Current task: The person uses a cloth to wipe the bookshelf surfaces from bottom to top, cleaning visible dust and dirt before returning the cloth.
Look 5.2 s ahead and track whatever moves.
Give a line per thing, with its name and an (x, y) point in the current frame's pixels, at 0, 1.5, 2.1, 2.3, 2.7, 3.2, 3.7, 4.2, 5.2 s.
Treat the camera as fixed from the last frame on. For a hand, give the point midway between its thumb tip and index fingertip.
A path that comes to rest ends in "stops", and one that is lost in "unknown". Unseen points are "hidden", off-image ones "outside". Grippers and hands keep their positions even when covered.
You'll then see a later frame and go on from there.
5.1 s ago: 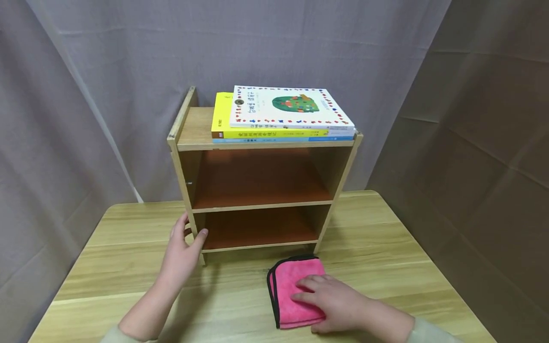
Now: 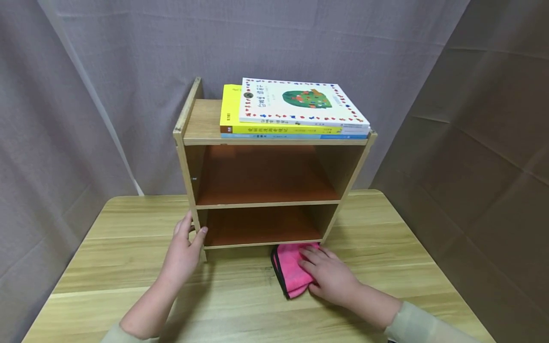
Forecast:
pink cloth with black trim: (294, 267) (288, 259) (285, 258) (283, 257) (274, 256) (265, 255) (253, 256) (242, 255) (227, 254)
right hand: (312, 270) (291, 263) (291, 264) (291, 261) (282, 259) (272, 257) (261, 258) (250, 257) (235, 253)

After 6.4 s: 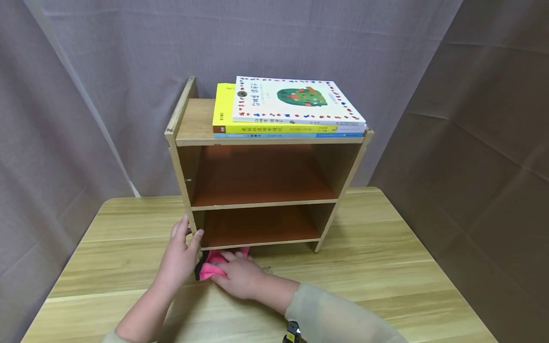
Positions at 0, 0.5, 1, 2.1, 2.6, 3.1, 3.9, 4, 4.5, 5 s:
pink cloth with black trim: (216, 263) (215, 265) (223, 264) (269, 266) (293, 271) (320, 269) (349, 265) (350, 265) (343, 257) (331, 254)
right hand: (220, 269) (222, 271) (231, 272) (274, 277) (297, 284) (327, 280) (352, 270) (353, 266) (351, 250) (339, 243)

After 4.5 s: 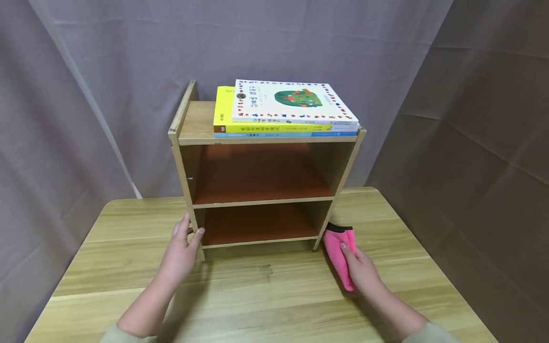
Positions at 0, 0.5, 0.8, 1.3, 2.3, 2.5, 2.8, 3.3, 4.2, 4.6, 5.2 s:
pink cloth with black trim: (341, 253) (329, 251) (325, 250) (321, 252) (317, 255) (315, 255) (312, 257) (302, 259) (284, 266) (279, 267) (286, 243)
right hand: (348, 246) (337, 240) (332, 240) (330, 242) (332, 245) (331, 246) (324, 248) (304, 256) (283, 261) (279, 265) (290, 253)

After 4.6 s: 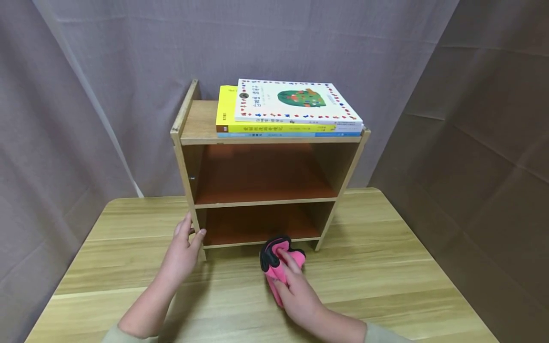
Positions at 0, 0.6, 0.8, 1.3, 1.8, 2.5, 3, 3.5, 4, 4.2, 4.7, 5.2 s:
pink cloth with black trim: (280, 268) (288, 244) (300, 235) (300, 239) (298, 241) (293, 244) (289, 245) (277, 246) (268, 246) (266, 245) (260, 245) (257, 246)
right hand: (281, 266) (292, 254) (302, 245) (302, 249) (299, 252) (291, 255) (287, 254) (275, 256) (263, 258) (260, 258) (254, 258) (250, 259)

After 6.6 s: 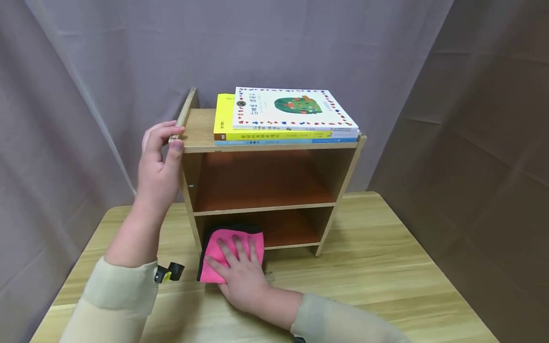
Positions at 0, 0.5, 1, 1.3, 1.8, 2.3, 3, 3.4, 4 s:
pink cloth with black trim: (231, 254) (231, 254) (227, 260) (223, 269) (219, 271) (220, 272) (219, 273) (219, 275) (220, 283)
right hand: (222, 268) (219, 267) (217, 274) (215, 285) (212, 286) (213, 287) (211, 287) (212, 289) (214, 294)

